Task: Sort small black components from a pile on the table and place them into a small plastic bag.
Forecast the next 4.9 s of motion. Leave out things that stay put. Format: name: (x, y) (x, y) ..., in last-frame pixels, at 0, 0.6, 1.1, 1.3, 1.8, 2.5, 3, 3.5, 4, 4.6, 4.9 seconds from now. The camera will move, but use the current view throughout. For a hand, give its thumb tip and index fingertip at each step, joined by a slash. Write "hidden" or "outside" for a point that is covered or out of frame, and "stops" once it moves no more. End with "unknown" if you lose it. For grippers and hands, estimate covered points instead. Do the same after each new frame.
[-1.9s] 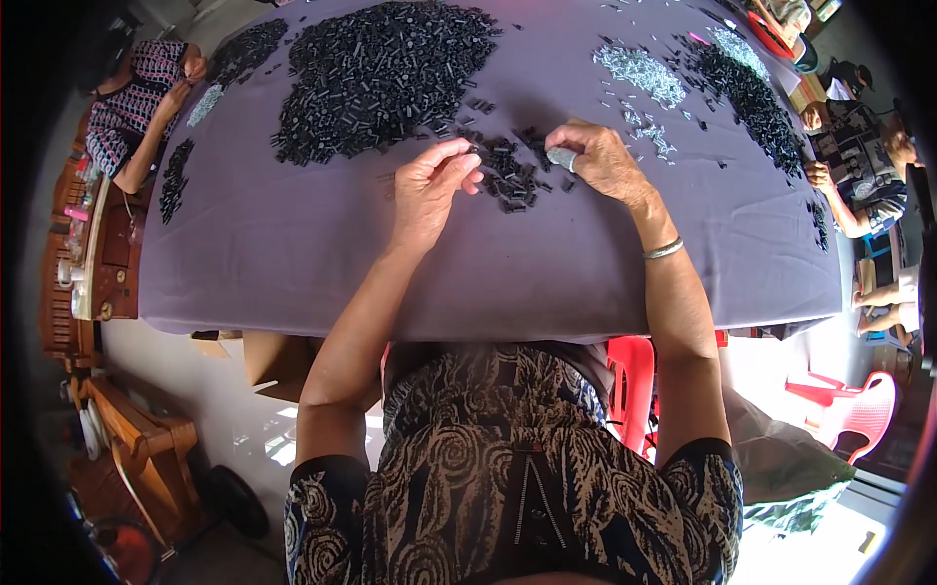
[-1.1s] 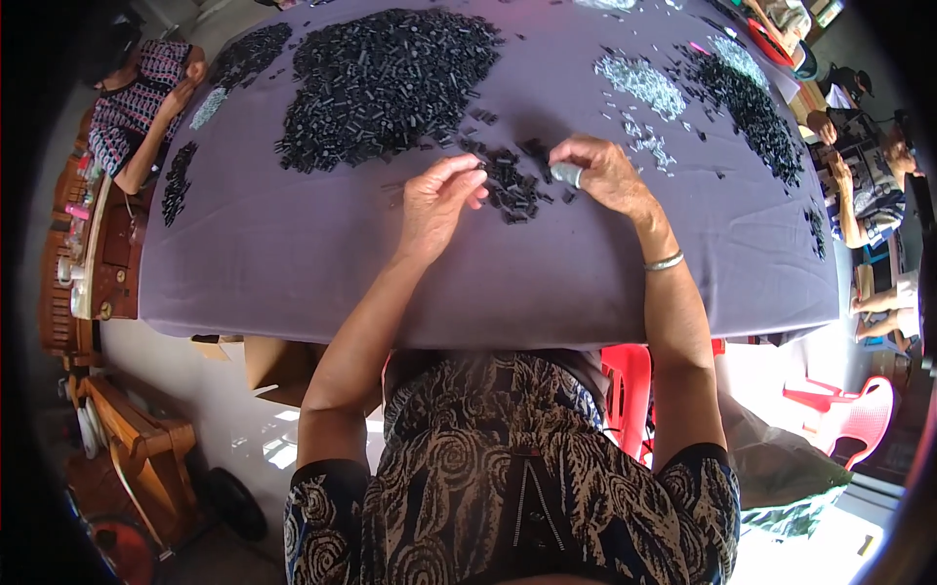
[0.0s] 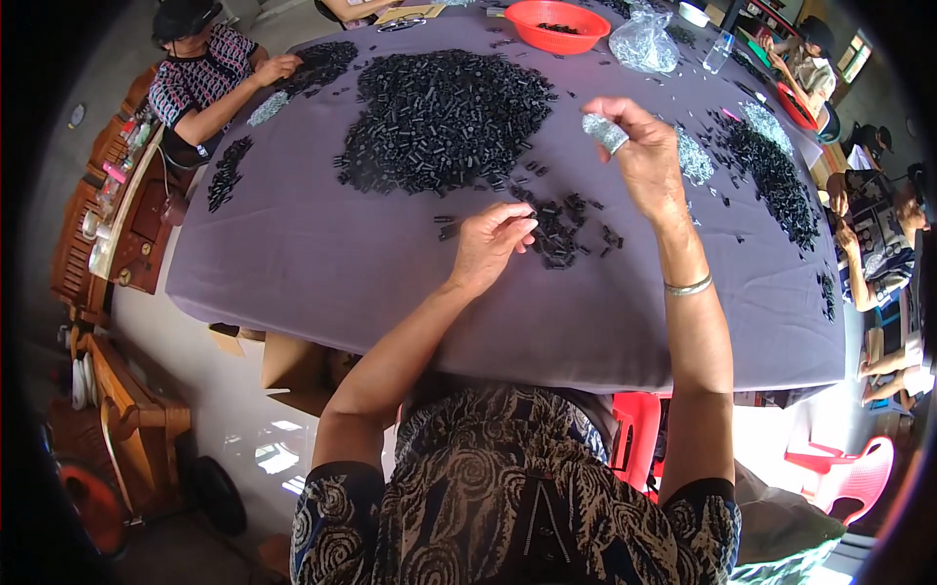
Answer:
small black plastic component: (533, 215) (535, 217) (537, 218) (538, 217) (545, 223) (546, 228) (544, 221) (576, 215) (561, 226) (543, 238) (534, 244)
left hand: (530, 223)/(534, 212) (534, 225)/(537, 214) (535, 226)/(538, 215) (536, 226)/(540, 215) (539, 233)/(544, 220) (542, 237)/(549, 226) (541, 231)/(545, 219) (576, 226)/(579, 211) (606, 237)/(616, 213) (596, 240)/(599, 223) (531, 251)/(529, 236)
right hand: (593, 128)/(584, 118) (606, 194)/(598, 186) (602, 205)/(593, 200) (588, 209)/(580, 205) (561, 222)/(555, 216) (561, 224)/(554, 219) (573, 205)/(556, 206) (598, 208)/(576, 241) (601, 214)/(591, 246) (594, 220)/(585, 253) (557, 236)/(564, 260)

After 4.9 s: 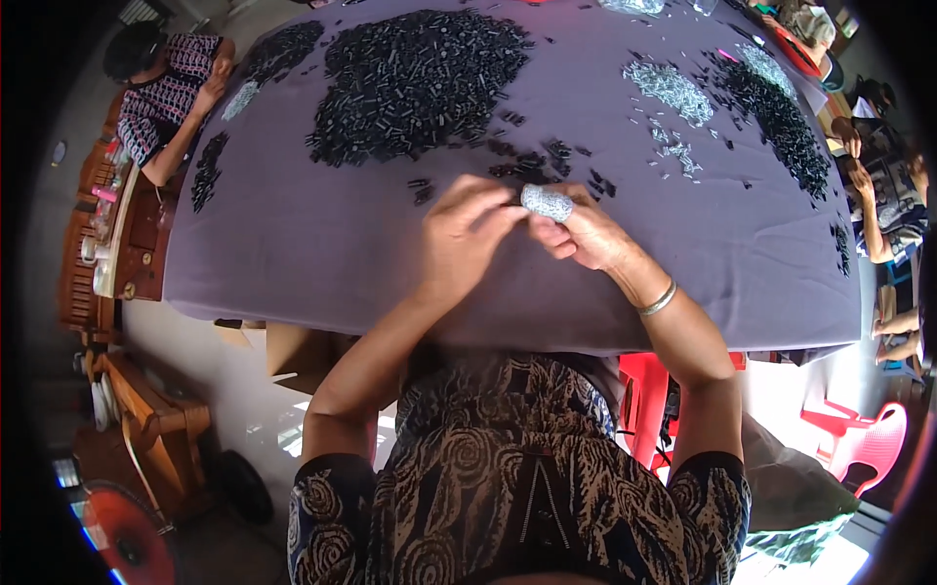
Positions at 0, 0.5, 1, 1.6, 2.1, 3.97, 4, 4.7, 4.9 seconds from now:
small black plastic component: (512, 202) (426, 183) hidden hidden hidden hidden hidden hidden hidden
small black plastic component: hidden hidden hidden (495, 166) (497, 161) (529, 173) stops
left hand: (511, 209)/(506, 193) (420, 189)/(421, 178) (472, 182)/(478, 167) (495, 171)/(502, 157) (490, 167)/(498, 151) (536, 184)/(536, 163) (536, 183)/(535, 164) stops
right hand: (536, 190)/(547, 216) (639, 120)/(643, 140) (620, 187)/(622, 184) (611, 182)/(610, 176) (552, 159)/(546, 147) (557, 167)/(541, 150) (557, 167)/(541, 151) (569, 168)/(537, 153) (557, 172)/(534, 153)

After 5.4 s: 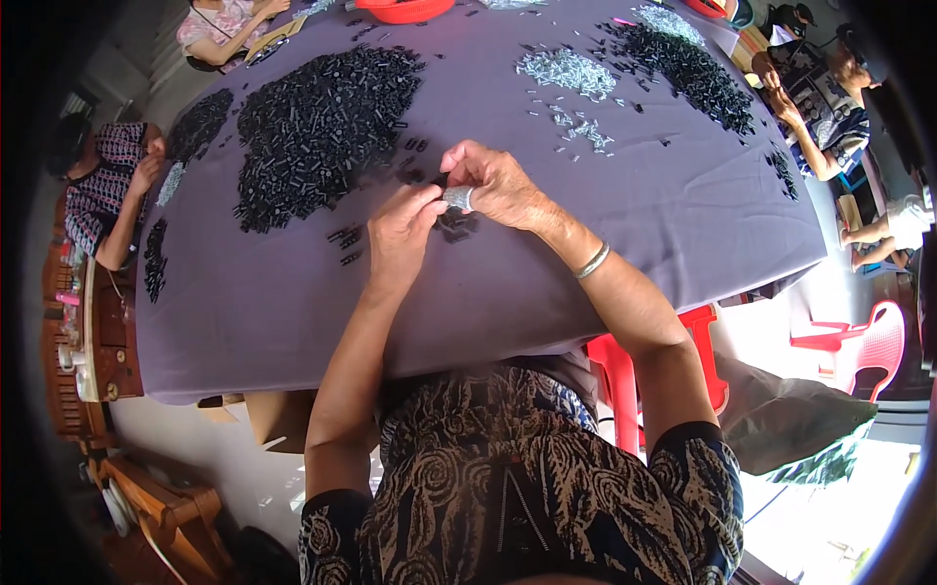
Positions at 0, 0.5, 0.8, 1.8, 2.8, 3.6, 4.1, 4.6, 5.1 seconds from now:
right hand: (450, 195)/(447, 172) (538, 142)/(529, 134) (584, 155)/(580, 148) (448, 169)/(442, 166) (564, 104)/(552, 98) (535, 173)/(525, 169) (524, 184)/(521, 179) (526, 186)/(529, 182) (475, 182)/(463, 176)

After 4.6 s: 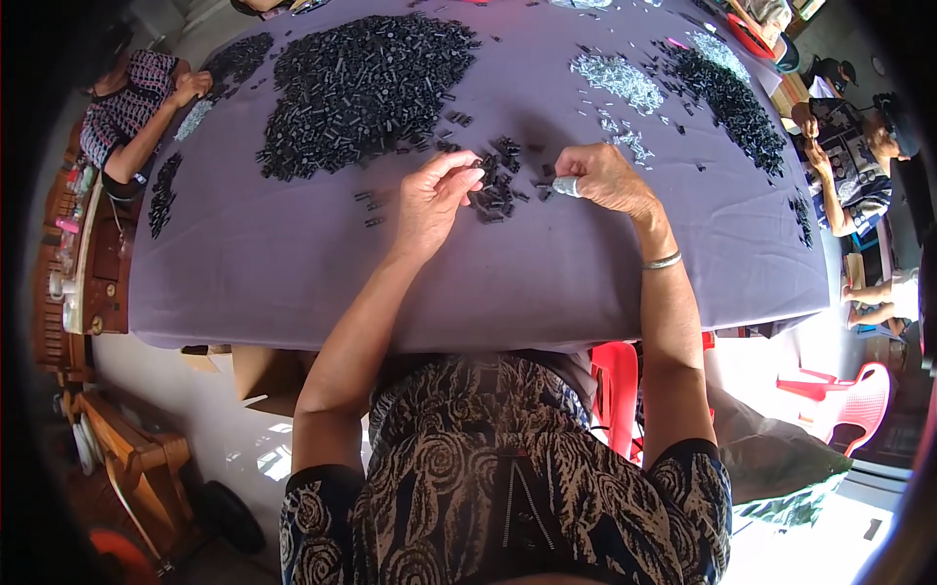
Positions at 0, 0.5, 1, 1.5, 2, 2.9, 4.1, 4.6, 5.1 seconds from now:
small black plastic component: (477, 164) (492, 174) (497, 177) (500, 191) (497, 167) hidden hidden hidden hidden
left hand: (477, 174)/(478, 157) (490, 183)/(493, 170) (494, 187)/(498, 173) (498, 195)/(505, 188) (497, 180)/(499, 169) (508, 217)/(521, 195) (430, 169)/(432, 159) (365, 177)/(362, 170) (376, 182)/(376, 172)
right hand: (565, 182)/(568, 178) (520, 167)/(510, 159) (510, 174)/(506, 168) (516, 185)/(506, 174) (534, 144)/(521, 156) (491, 193)/(491, 227) (456, 214)/(468, 248) (437, 242)/(450, 254) (434, 252)/(463, 253)

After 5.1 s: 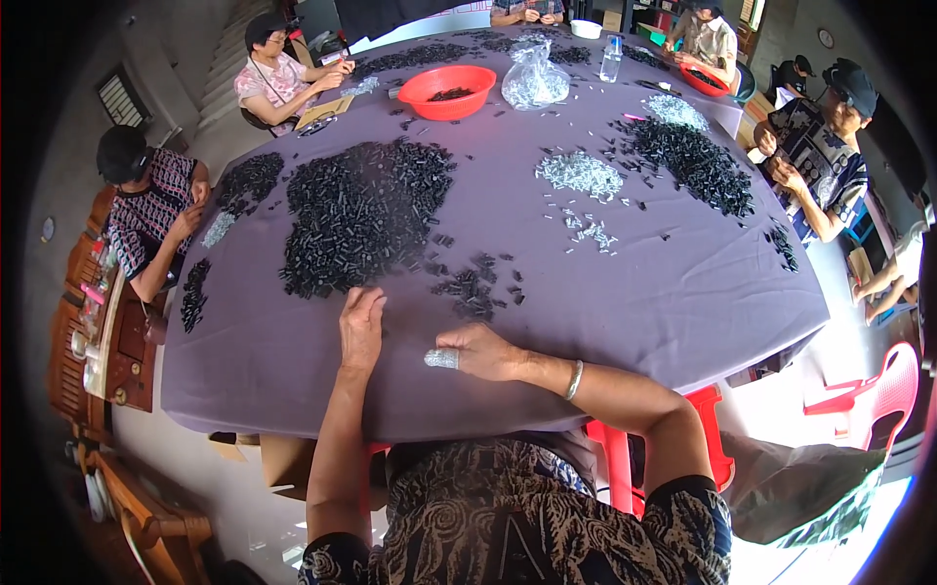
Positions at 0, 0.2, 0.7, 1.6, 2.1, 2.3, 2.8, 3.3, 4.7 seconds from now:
left hand: (380, 300)/(380, 292) (378, 305)/(380, 297) (363, 295)/(371, 283) (352, 335)/(349, 329) (432, 265)/(420, 232) (458, 253)/(445, 222) (487, 290)/(486, 262) (457, 275)/(442, 236) (419, 281)/(423, 287)
right hand: (431, 357)/(457, 357) (429, 364)/(455, 363) (473, 285)/(470, 335) (440, 355)/(458, 359) (437, 381)/(462, 366) (433, 383)/(459, 367) (433, 388)/(462, 370) (435, 389)/(458, 371) (591, 222)/(587, 214)

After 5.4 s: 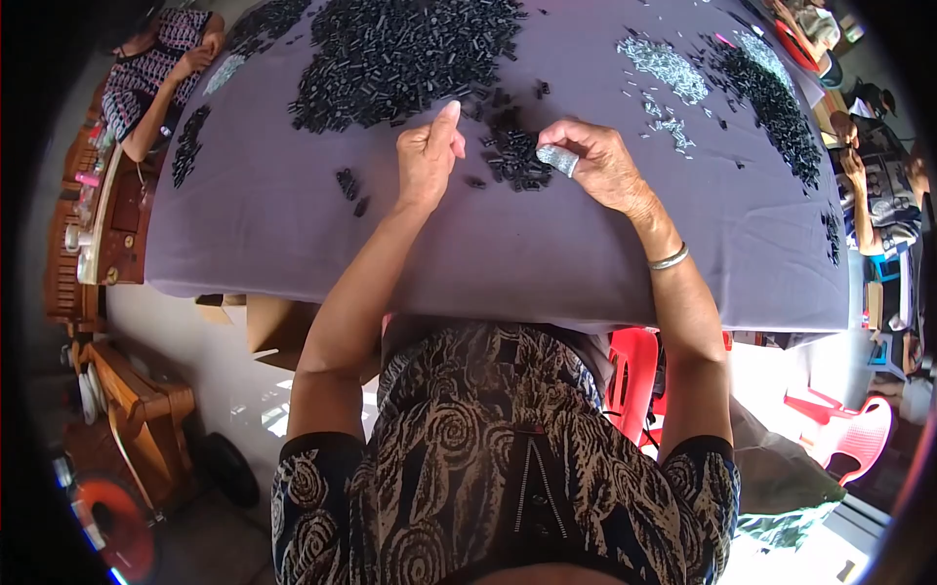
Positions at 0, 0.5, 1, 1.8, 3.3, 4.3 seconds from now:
small black plastic component: (476, 183) hidden hidden (503, 152) (509, 146) (526, 159)
left hand: (453, 106)/(455, 155) (464, 122)/(467, 152) (500, 159)/(504, 149) (497, 143)/(502, 139) (507, 155)/(508, 143) (519, 167)/(523, 150)
right hand: (545, 157)/(542, 145) (497, 197)/(493, 190) (514, 163)/(525, 152) (521, 162)/(517, 147) (623, 136)/(618, 130) (538, 141)/(536, 142)

